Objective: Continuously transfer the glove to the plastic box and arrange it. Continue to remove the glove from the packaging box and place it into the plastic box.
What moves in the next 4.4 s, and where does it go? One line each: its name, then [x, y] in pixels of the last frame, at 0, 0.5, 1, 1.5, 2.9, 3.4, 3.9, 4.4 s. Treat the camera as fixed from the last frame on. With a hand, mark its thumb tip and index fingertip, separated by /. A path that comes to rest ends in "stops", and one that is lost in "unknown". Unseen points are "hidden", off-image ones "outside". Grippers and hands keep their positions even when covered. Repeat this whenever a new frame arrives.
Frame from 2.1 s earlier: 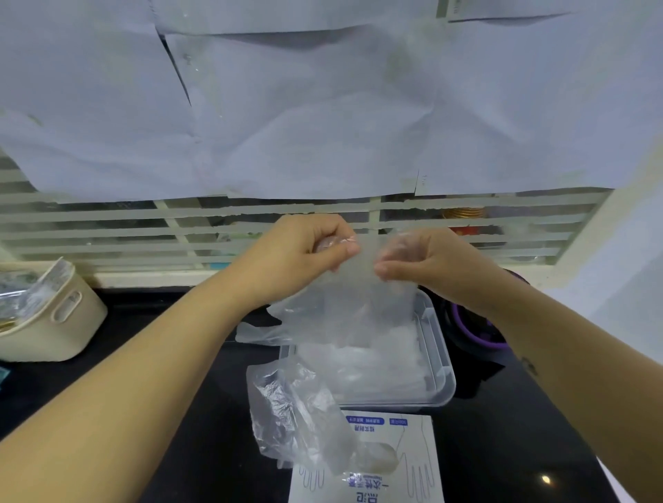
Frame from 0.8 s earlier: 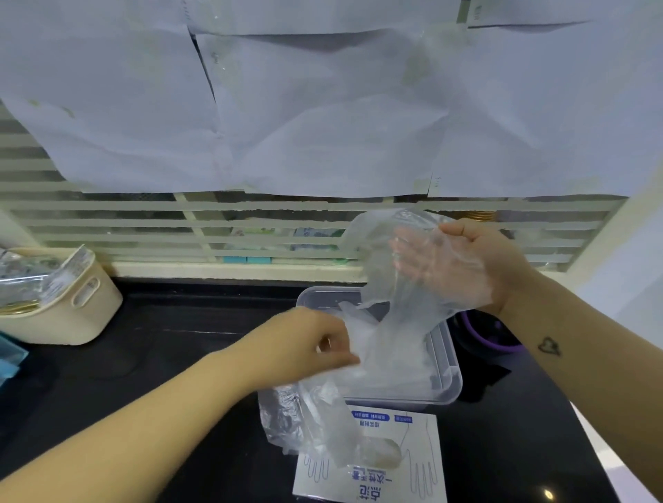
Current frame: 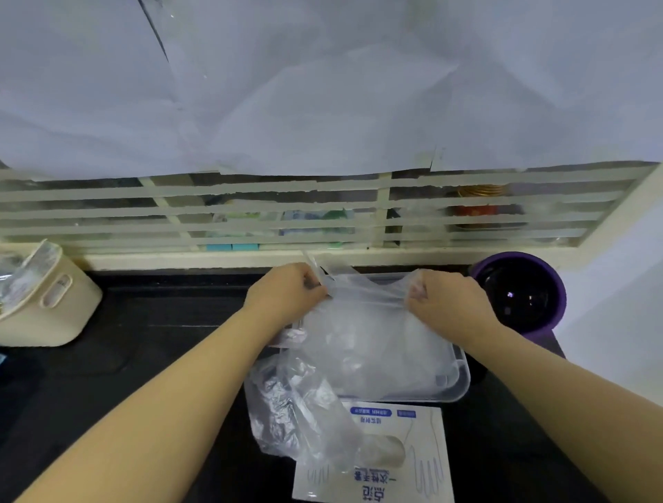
clear disposable plastic glove: [357, 322] [373, 330] [364, 344] [360, 330] hidden hidden hidden hidden
clear disposable plastic glove: [300, 413] [300, 413] [300, 413] [300, 413] [344, 460] [328, 371] [285, 300] [335, 333]
left hand: [327, 286]/[316, 289] [348, 346]/[364, 329] [352, 353]/[366, 333] [335, 315]/[339, 310] [380, 343]/[369, 363] [257, 239]/[279, 263] [289, 245]/[293, 260] [270, 242]/[264, 261]
right hand: [413, 288]/[419, 299] [397, 306]/[400, 273] [372, 383]/[370, 320] [318, 375]/[326, 347] [373, 385]/[391, 366] [364, 307]/[365, 358] [380, 284]/[397, 235] [370, 287]/[380, 314]

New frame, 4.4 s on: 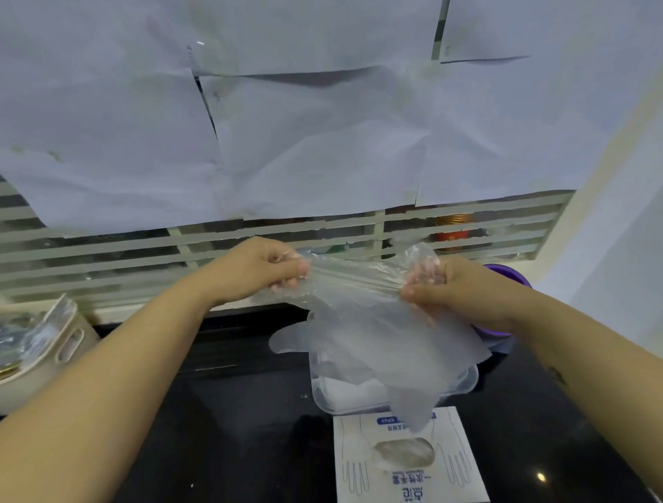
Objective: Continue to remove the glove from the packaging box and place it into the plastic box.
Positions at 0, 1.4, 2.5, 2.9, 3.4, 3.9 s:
clear disposable plastic glove: [378, 327] [378, 346] [382, 361] [382, 361] [382, 361] hidden
clear disposable plastic glove: hidden hidden hidden hidden [400, 456] [406, 372]
left hand: [310, 266]/[306, 282] [380, 360]/[392, 349] [376, 410]/[390, 408] [377, 484]/[388, 419] outside/[377, 423] [398, 437]/[396, 410]
right hand: [398, 289]/[407, 310] [387, 365]/[376, 335] [422, 454]/[392, 448] [412, 450]/[405, 450] [406, 426]/[412, 442] [435, 329]/[437, 344]

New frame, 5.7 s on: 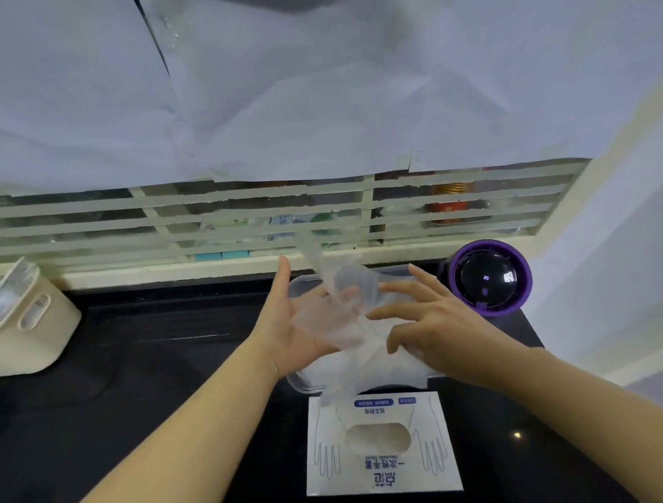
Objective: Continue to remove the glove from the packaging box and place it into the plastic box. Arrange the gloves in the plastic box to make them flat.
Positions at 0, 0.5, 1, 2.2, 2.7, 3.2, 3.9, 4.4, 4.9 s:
clear disposable plastic glove: [347, 316] [361, 319] [366, 335] [359, 343] [359, 343] hidden hidden hidden hidden
clear disposable plastic glove: hidden hidden hidden hidden [380, 443] [402, 359] [356, 283] [383, 268] [376, 327]
left hand: [286, 256]/[353, 277] [371, 313]/[382, 297] [347, 347]/[360, 340] [345, 467]/[363, 404] [344, 470]/[360, 401] [379, 397]/[383, 383] [333, 264]/[355, 253] [300, 316]/[294, 320] [361, 279]/[367, 287]
right hand: [400, 360]/[392, 359] [388, 332]/[377, 336] [360, 330]/[345, 304] [360, 446]/[363, 437] [403, 432]/[398, 437] [419, 333]/[413, 341] [398, 291]/[359, 323] [429, 275]/[384, 246] [416, 311]/[377, 289]

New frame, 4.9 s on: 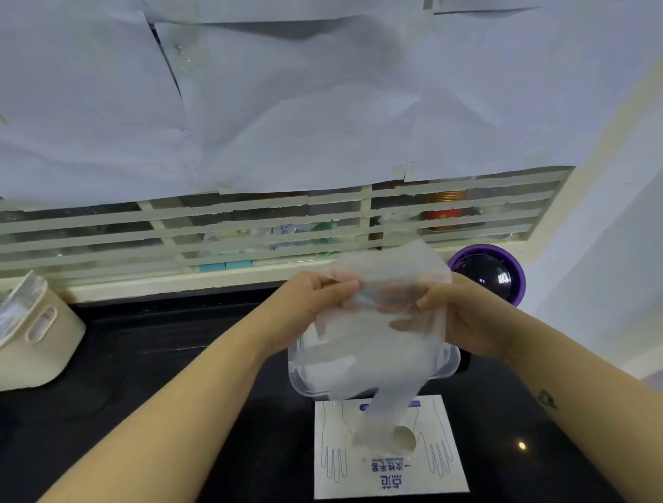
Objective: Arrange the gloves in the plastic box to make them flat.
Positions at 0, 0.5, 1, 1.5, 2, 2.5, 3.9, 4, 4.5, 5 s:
clear disposable plastic glove: [378, 327] [349, 324] [379, 241] [368, 332] [360, 335] [363, 344] [360, 349] [360, 349] hidden hidden
clear disposable plastic glove: hidden hidden hidden hidden hidden hidden hidden [382, 440] [394, 347] [366, 294]
left hand: [363, 281]/[369, 289] [338, 266]/[352, 242] [365, 274]/[369, 218] [349, 355]/[380, 318] [335, 321]/[352, 328] [364, 368]/[367, 326] [346, 472]/[360, 409] [345, 474]/[358, 412] [377, 360]/[366, 339] [341, 258]/[353, 262]
right hand: [416, 309]/[378, 291] [394, 302]/[383, 268] [415, 244]/[422, 202] [417, 330]/[390, 327] [367, 329]/[361, 346] [369, 377]/[365, 329] [385, 436]/[384, 439] [386, 410]/[383, 417] [411, 321]/[407, 331] [417, 261]/[386, 279]

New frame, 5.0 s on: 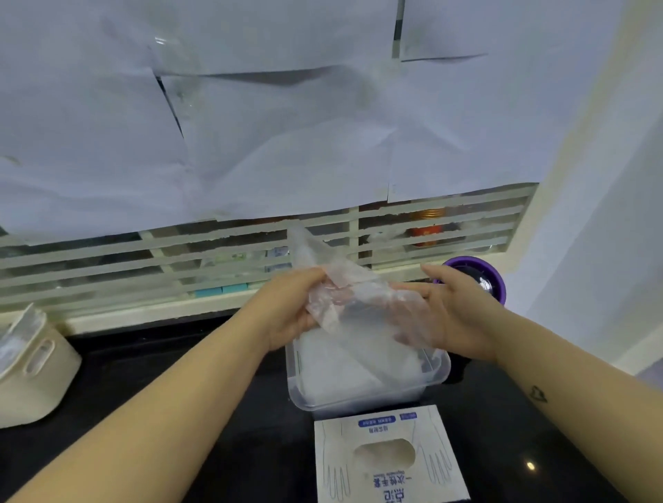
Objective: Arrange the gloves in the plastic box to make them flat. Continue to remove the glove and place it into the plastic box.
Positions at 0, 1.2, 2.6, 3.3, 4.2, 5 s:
clear disposable plastic glove: [357, 306] [351, 314] [387, 245] [346, 306] [363, 346] [356, 355]
left hand: [333, 273]/[345, 277] [330, 298]/[327, 274] [324, 258]/[357, 275] [316, 283]/[342, 271] [347, 360]/[350, 348] [349, 352]/[356, 327]
right hand: [402, 272]/[375, 291] [387, 297]/[375, 302] [361, 259]/[367, 262] [379, 298]/[375, 272] [384, 341]/[377, 294] [357, 376]/[356, 331]

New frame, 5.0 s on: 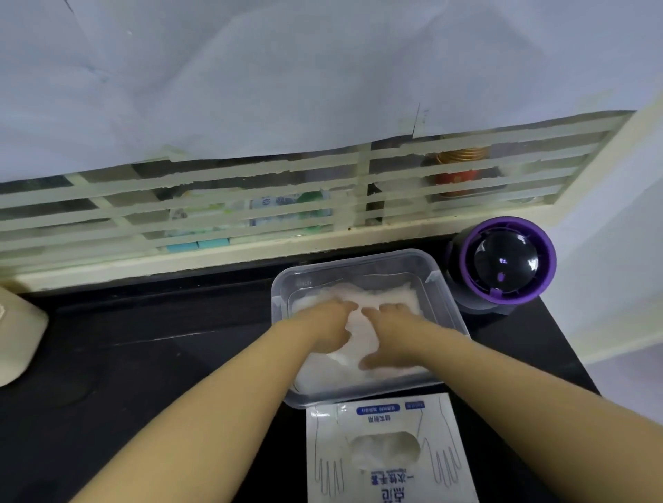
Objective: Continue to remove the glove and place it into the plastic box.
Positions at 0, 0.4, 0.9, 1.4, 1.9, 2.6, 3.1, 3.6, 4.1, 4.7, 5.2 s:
clear disposable plastic glove: hidden hidden hidden [368, 412] [367, 343] [364, 336] [353, 268] [374, 331] [369, 304] [367, 276] [373, 312]
white cardboard glove box: [387, 455] [387, 455] [389, 455] [386, 473] [382, 464] stops
left hand: [350, 327]/[359, 295] [343, 398]/[361, 396] [346, 494]/[359, 399] outside/[351, 437] [361, 350]/[377, 322] [298, 269]/[324, 253] [275, 251]/[352, 280] [312, 277]/[353, 266] [241, 253]/[275, 263] [364, 274]/[364, 224] [374, 328]/[379, 294]
right hand: [357, 361]/[359, 303] [401, 451]/[377, 446] [379, 445]/[356, 437] [400, 353]/[402, 362] [402, 355]/[387, 371] [397, 318]/[388, 308] [352, 310]/[329, 306] [390, 310]/[385, 231] [357, 254]/[298, 222] [402, 253]/[379, 213] [411, 294]/[384, 269]

